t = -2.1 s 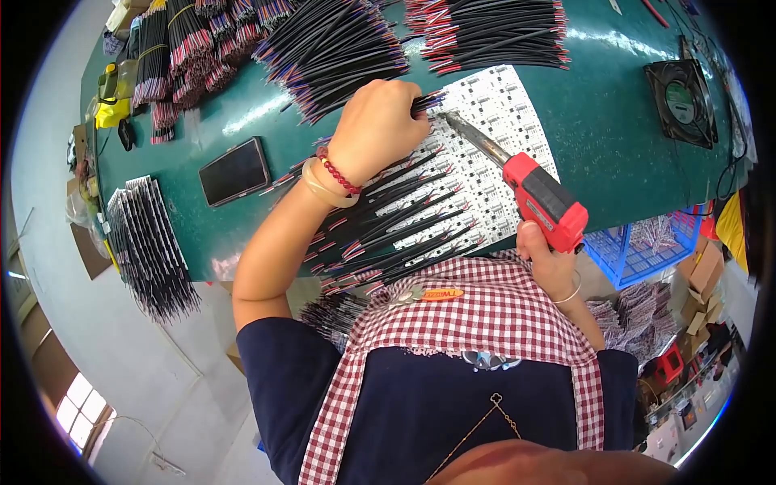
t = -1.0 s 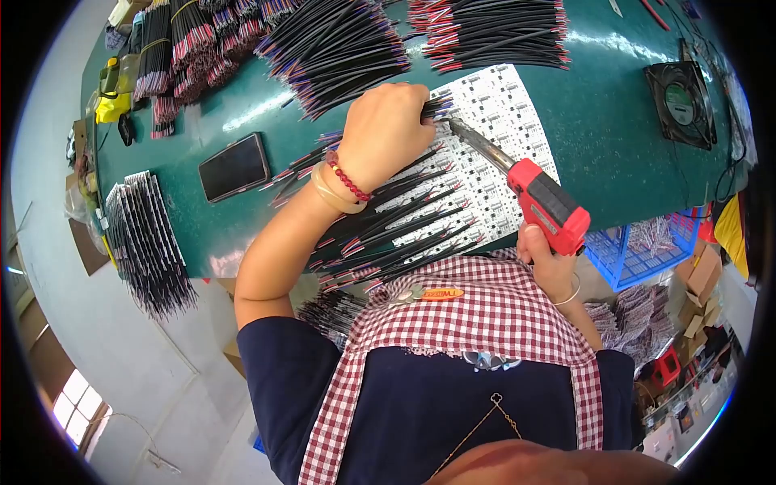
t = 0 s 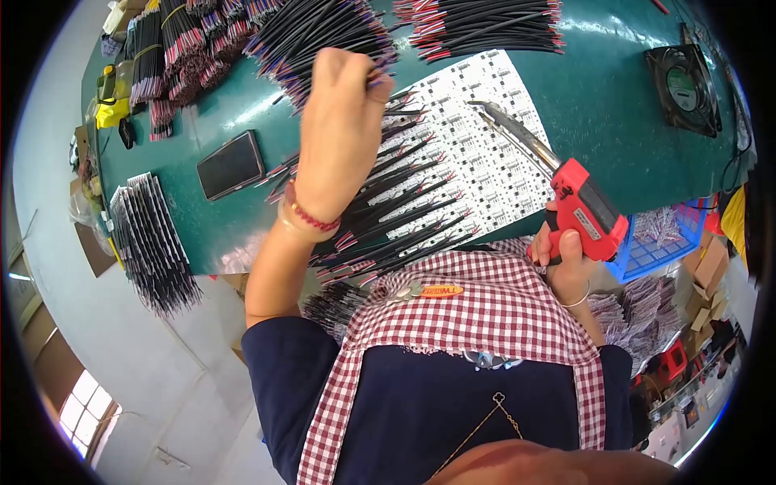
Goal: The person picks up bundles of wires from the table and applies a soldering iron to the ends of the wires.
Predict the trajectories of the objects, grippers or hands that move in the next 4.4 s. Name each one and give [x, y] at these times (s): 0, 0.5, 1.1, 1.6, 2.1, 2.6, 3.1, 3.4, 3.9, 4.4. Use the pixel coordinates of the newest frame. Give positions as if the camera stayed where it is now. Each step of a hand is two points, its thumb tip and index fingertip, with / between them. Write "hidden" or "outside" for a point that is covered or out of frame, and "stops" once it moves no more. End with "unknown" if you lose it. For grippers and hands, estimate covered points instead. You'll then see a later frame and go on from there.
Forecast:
red and black soldering gun: [570, 183] [548, 187] [529, 186] [532, 184] [531, 188] [532, 192] [557, 198] [560, 202] [537, 202] [529, 203]
handful of black wires with blue and red tips: [373, 78] [413, 117] [416, 113] [418, 111] [420, 116] [427, 118] [423, 117] [389, 125] [423, 142] [421, 138]
left hand: [383, 82]/[374, 71] [423, 134]/[408, 128] [421, 125]/[408, 125] [419, 122]/[404, 118] [420, 124]/[407, 122] [423, 126]/[410, 124] [419, 130]/[408, 120] [399, 127]/[391, 118] [426, 147]/[411, 146] [419, 142]/[405, 141]
right hand: [571, 230]/[550, 200] [550, 232]/[533, 205] [524, 233]/[520, 211] [528, 232]/[520, 208] [530, 234]/[520, 219] [526, 237]/[522, 215] [553, 243]/[540, 213] [558, 247]/[542, 215] [532, 245]/[526, 221] [524, 246]/[521, 219]

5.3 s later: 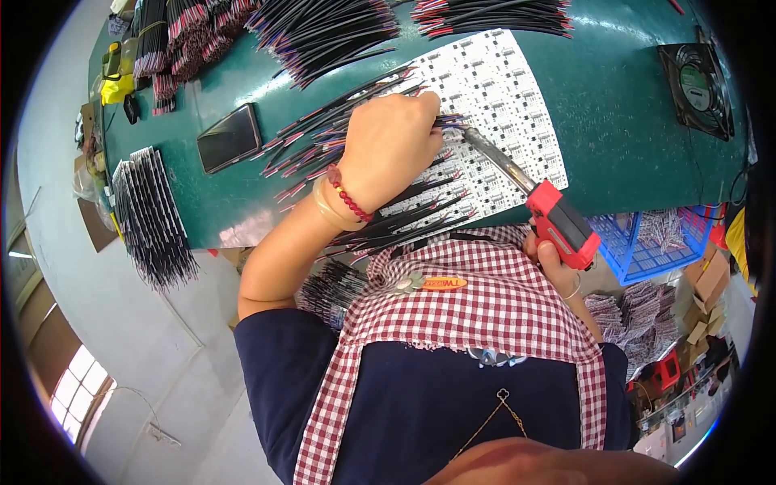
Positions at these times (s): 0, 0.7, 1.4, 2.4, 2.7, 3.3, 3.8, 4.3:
red and black soldering gun: [544, 201] [572, 204] [560, 213] [543, 193] [549, 193] [552, 194] [575, 214] [571, 215]
handful of black wires with blue and red tips: [440, 122] [438, 118] [431, 138] [434, 120] [434, 119] [432, 117] [410, 114] [413, 138]
left hand: [432, 126]/[421, 120] [430, 127]/[416, 116] [440, 145]/[423, 139] [433, 126]/[414, 131] [433, 125]/[415, 129] [430, 122]/[420, 118] [411, 118]/[399, 118] [425, 143]/[414, 134]
right hand: [533, 244]/[524, 235] [562, 248]/[549, 209] [553, 255]/[540, 217] [531, 239]/[528, 210] [535, 240]/[531, 205] [537, 239]/[531, 206] [561, 259]/[546, 217] [565, 262]/[549, 221]

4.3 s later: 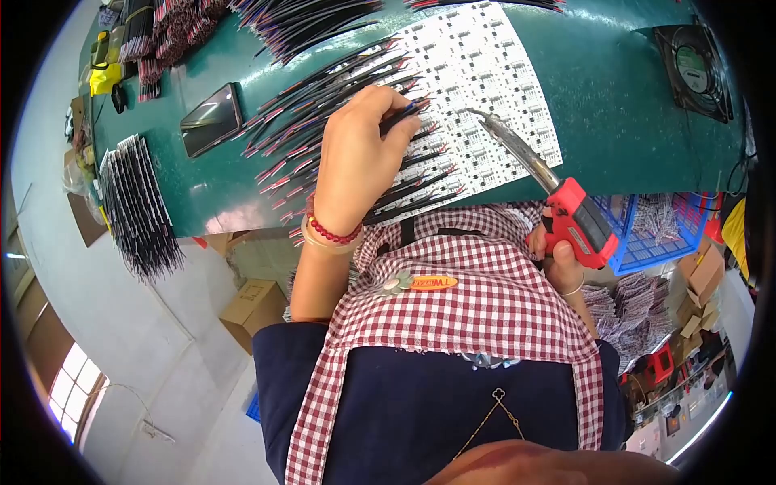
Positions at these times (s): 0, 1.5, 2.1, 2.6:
red and black soldering gun: [566, 199] [552, 196] [536, 199] [538, 199]
handful of black wires with blue and red tips: [398, 115] [424, 101] [429, 111] [431, 111]
left hand: [411, 121]/[400, 112] [424, 112]/[406, 113] [427, 118]/[417, 115] [426, 118]/[416, 115]
right hand: [560, 248]/[543, 206] [535, 238]/[528, 239] [521, 238]/[519, 232] [522, 238]/[519, 228]

